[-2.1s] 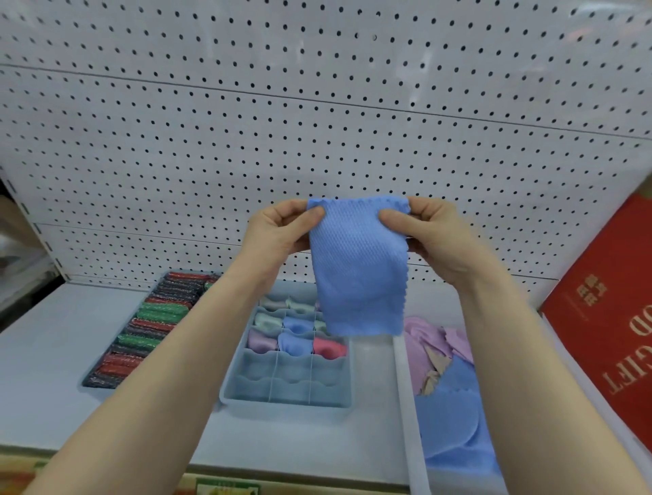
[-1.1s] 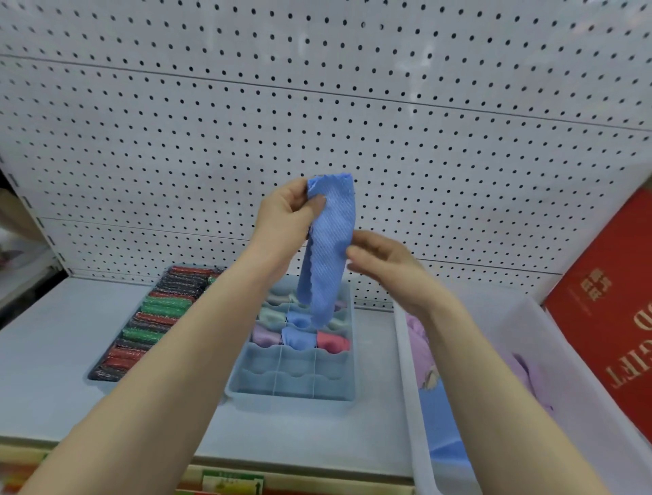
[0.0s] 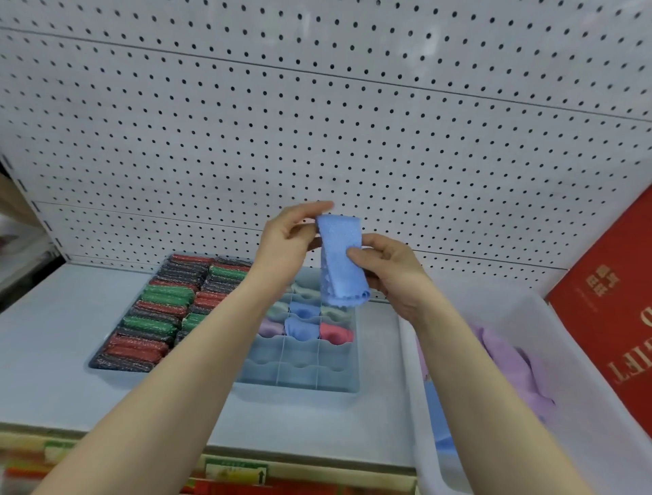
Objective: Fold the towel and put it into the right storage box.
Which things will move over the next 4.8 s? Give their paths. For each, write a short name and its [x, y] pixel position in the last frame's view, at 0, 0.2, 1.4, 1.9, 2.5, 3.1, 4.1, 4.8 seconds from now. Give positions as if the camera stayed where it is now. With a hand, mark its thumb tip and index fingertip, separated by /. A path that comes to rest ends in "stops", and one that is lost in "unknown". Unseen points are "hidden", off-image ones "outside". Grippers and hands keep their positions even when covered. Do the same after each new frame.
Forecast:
blue cloth towel: [341, 259] [336, 259] [260, 332] [254, 323] [268, 346] [263, 352] stops
pink cloth towel: [514, 369] [514, 369] [514, 369] [514, 369] [514, 369] [514, 369] [469, 297] [385, 252]
left hand: [313, 227]/[331, 207] [327, 264]/[328, 262] [251, 303]/[271, 314] [234, 319]/[246, 309] [240, 350]/[244, 329] [237, 348]/[242, 333] [472, 321]/[455, 260] [355, 188]/[358, 195]
right hand: [348, 253]/[345, 245] [346, 251]/[342, 241] [288, 319]/[265, 319] [265, 324]/[252, 310] [279, 350]/[273, 341] [265, 353]/[266, 347] [509, 263]/[520, 276] [422, 198]/[422, 211]

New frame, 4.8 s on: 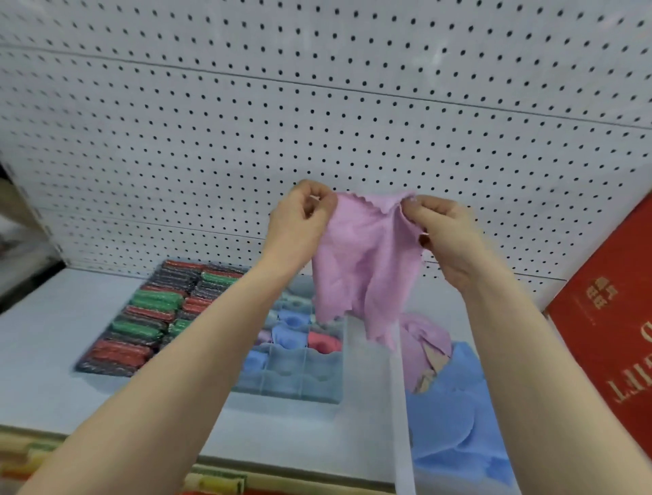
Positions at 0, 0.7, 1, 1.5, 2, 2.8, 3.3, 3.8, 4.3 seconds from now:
pink cloth towel: [367, 260] [314, 257] [311, 261] [311, 276] [301, 256] [317, 288] [329, 282] [303, 276] [306, 264]
left hand: [331, 196]/[333, 202] [238, 226]/[253, 221] [255, 227]/[258, 229] [227, 211]/[233, 219] [224, 208]/[220, 218] [315, 229]/[330, 217] [319, 265]/[309, 223] [298, 227]/[301, 230] [306, 207]/[314, 207]
right hand: [399, 205]/[399, 218] [369, 200]/[359, 200] [361, 207]/[357, 206] [383, 220]/[377, 210] [381, 217]/[374, 219] [328, 216]/[317, 231] [344, 220]/[337, 232] [357, 244]/[356, 244] [334, 210]/[340, 216]

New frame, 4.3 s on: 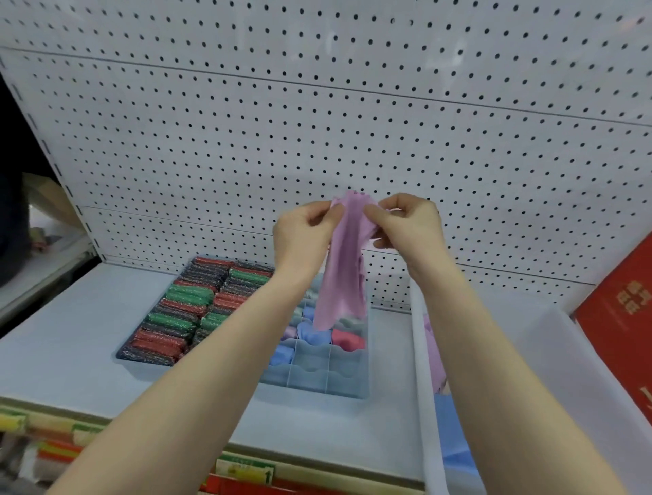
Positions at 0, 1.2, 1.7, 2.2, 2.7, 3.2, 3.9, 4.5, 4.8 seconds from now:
pink cloth towel: [345, 260] [354, 296] [363, 266] [337, 244] [346, 259] [323, 255] [329, 252] [315, 310] [326, 331]
left hand: [342, 206]/[351, 207] [338, 271]/[337, 263] [337, 237]/[349, 231] [334, 250]/[325, 235] [317, 222]/[322, 241] [317, 253]/[320, 249] [326, 261]/[312, 238] [298, 310]/[301, 294] [292, 327]/[297, 310]
right hand: [368, 210]/[374, 216] [354, 258]/[349, 272] [382, 251]/[365, 249] [352, 248]/[349, 231] [352, 244]/[353, 247] [338, 271]/[335, 260] [339, 260]/[341, 247] [331, 315]/[315, 309] [323, 337]/[325, 332]

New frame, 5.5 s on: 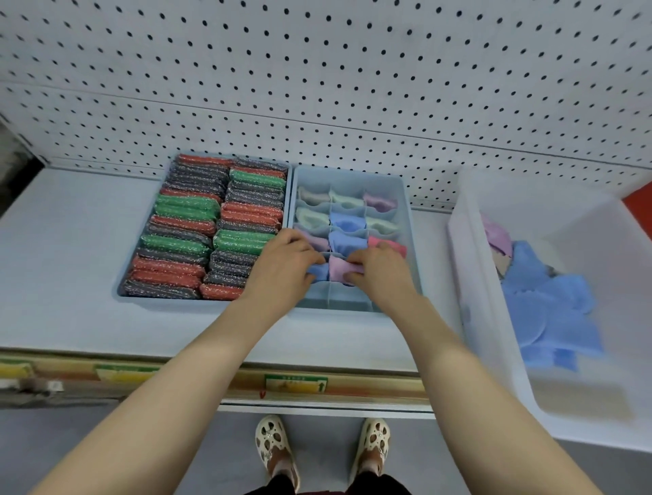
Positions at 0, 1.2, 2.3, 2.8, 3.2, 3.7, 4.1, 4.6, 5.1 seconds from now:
blue cloth towel: [550, 322] [569, 231] [464, 159] [459, 172] [447, 169] [464, 202] [453, 158] [468, 162] [430, 148]
left hand: [310, 275]/[318, 260] [610, 165]/[571, 166] [439, 85]/[441, 94] [430, 104]/[421, 28] [441, 112]/[445, 109] [421, 83]/[424, 82] [506, 87]/[495, 72] [471, 95]/[496, 57] [439, 29]/[453, 8]
right hand: [352, 269]/[351, 265] [622, 184]/[628, 186] [496, 87]/[490, 101] [504, 87]/[493, 80] [498, 121]/[498, 121] [511, 93]/[525, 102] [502, 66]/[475, 87] [517, 56]/[495, 74] [430, 148]/[414, 141]

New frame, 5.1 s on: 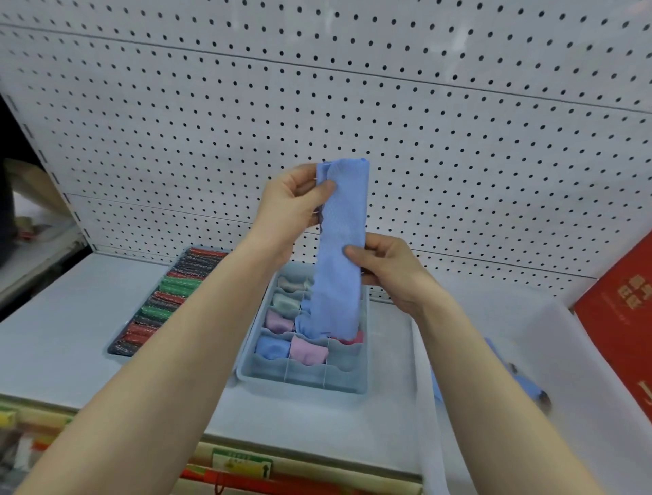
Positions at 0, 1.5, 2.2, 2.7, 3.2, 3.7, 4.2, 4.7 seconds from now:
blue cloth towel: [339, 250] [337, 252] [343, 250] [327, 296] [315, 343] [352, 344] [339, 356] [342, 360]
left hand: [331, 185]/[338, 175] [330, 250]/[333, 251] [349, 285]/[340, 243] [308, 299]/[310, 276] [294, 331]/[305, 333] [309, 347]/[318, 326] [302, 353]/[314, 342] [315, 333]/[319, 331]
right hand: [348, 250]/[339, 246] [353, 283]/[340, 254] [349, 265]/[363, 241] [332, 305]/[327, 287] [322, 348]/[319, 338] [356, 349]/[353, 339] [346, 352]/[342, 350] [435, 316]/[420, 310]

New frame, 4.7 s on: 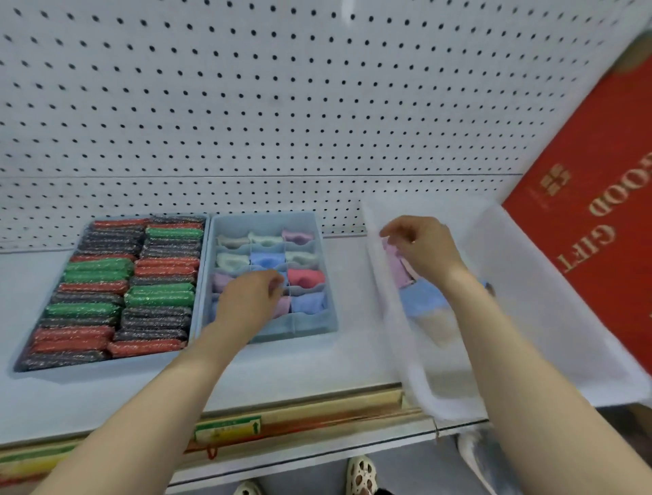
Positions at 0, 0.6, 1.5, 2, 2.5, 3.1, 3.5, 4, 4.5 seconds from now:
blue cloth towel: [422, 298] [460, 232] [320, 192] [285, 218] [309, 183] [292, 196] [301, 211] [292, 208] [291, 200]
left hand: [276, 286]/[281, 282] [426, 228]/[406, 187] [209, 150]/[234, 119] [197, 149]/[190, 120] [192, 155]/[186, 147] [290, 141]/[255, 95] [270, 171]/[232, 109] [265, 163]/[260, 150] [259, 135]/[269, 152]
right hand: [395, 240]/[380, 237] [439, 208]/[446, 199] [375, 130]/[383, 135] [361, 170]/[359, 170] [381, 133]/[378, 139] [297, 130]/[286, 138] [309, 151]/[295, 151] [324, 154]/[325, 149] [320, 129]/[328, 132]

